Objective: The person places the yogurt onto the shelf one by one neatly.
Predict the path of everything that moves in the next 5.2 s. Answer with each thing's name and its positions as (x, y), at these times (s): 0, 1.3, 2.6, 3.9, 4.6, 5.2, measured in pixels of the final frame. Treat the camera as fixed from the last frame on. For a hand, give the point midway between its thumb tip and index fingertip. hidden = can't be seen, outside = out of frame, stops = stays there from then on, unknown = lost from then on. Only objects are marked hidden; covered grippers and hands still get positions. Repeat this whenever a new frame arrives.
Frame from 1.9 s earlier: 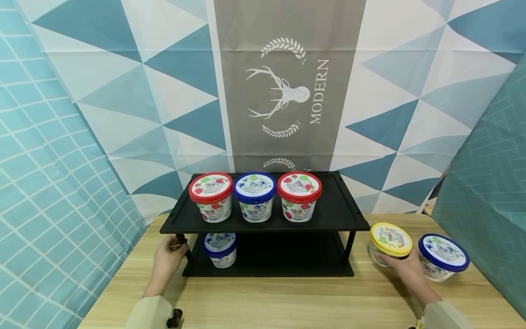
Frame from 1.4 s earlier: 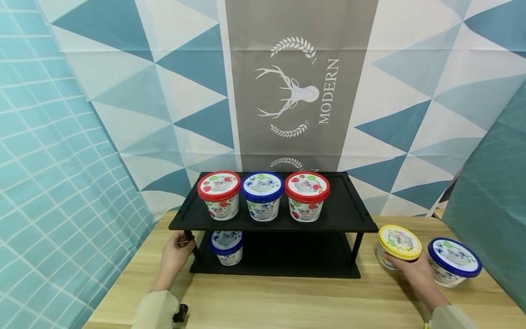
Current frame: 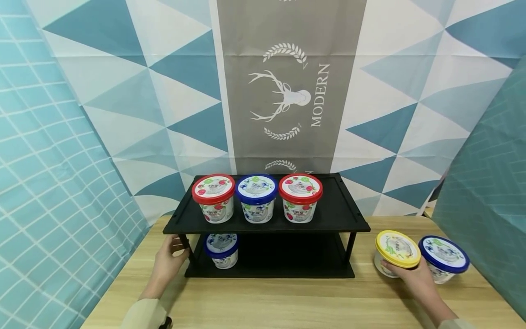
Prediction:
yellow-lid yogurt cup: (396, 254) (394, 261) (384, 268) (366, 272) (358, 271) (354, 270)
right hand: (394, 255) (392, 265) (384, 273) (365, 276) (355, 274) (350, 274)

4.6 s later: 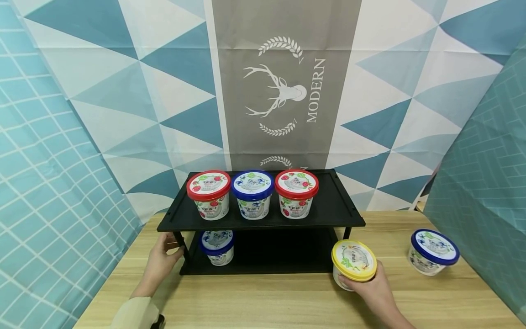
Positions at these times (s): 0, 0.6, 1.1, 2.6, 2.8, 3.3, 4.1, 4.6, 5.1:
yellow-lid yogurt cup: (353, 265) (349, 264) (343, 263) (333, 257) (331, 255) (327, 255) (321, 253) (317, 252) (314, 253)
right hand: (350, 269) (346, 269) (338, 264) (327, 259) (327, 258) (322, 256) (315, 255) (312, 255) (309, 254)

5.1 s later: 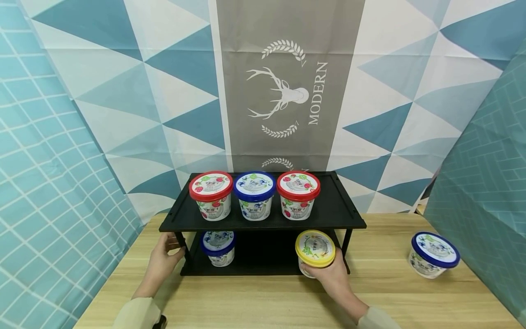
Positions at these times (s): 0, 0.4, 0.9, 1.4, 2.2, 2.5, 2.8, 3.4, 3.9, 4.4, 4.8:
yellow-lid yogurt cup: (315, 254) (313, 254) (309, 254) (306, 254) (300, 252) (300, 252) (298, 252) (294, 252) (291, 250) (287, 248) (281, 247)
right hand: (310, 256) (308, 257) (304, 258) (302, 258) (297, 254) (295, 254) unknown

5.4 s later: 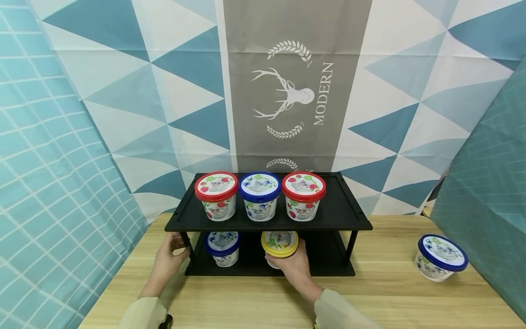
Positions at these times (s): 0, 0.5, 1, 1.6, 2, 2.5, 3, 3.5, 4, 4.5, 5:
yellow-lid yogurt cup: (279, 247) (273, 246) (269, 245) (266, 245) (264, 245) (260, 245) stops
right hand: (275, 246) (269, 245) (265, 244) (260, 243) (258, 244) (256, 245) (253, 243) (256, 250) (258, 252) (269, 252) (294, 245)

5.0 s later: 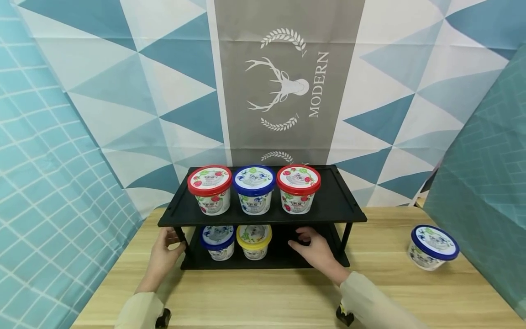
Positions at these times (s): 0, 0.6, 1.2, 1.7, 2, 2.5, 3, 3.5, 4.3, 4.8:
right hand: (289, 239) (310, 238) (335, 241) (361, 243) (382, 247) (416, 260) (431, 266) (435, 259) (437, 252) (438, 254)

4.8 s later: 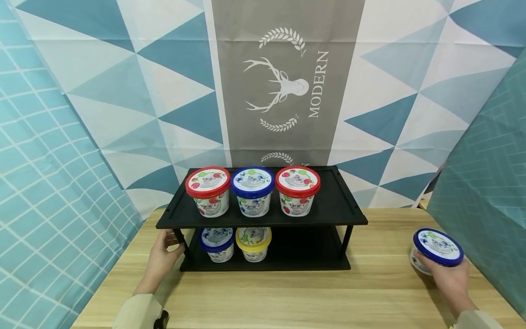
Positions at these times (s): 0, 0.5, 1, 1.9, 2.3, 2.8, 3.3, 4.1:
blue-lid yogurt cup: (436, 251) (430, 252) (420, 249) (411, 249) (407, 249) (401, 251) (396, 251) (391, 252)
right hand: (442, 258) (433, 254) (425, 253) (416, 252) (412, 253) (405, 255) (399, 255) (393, 254)

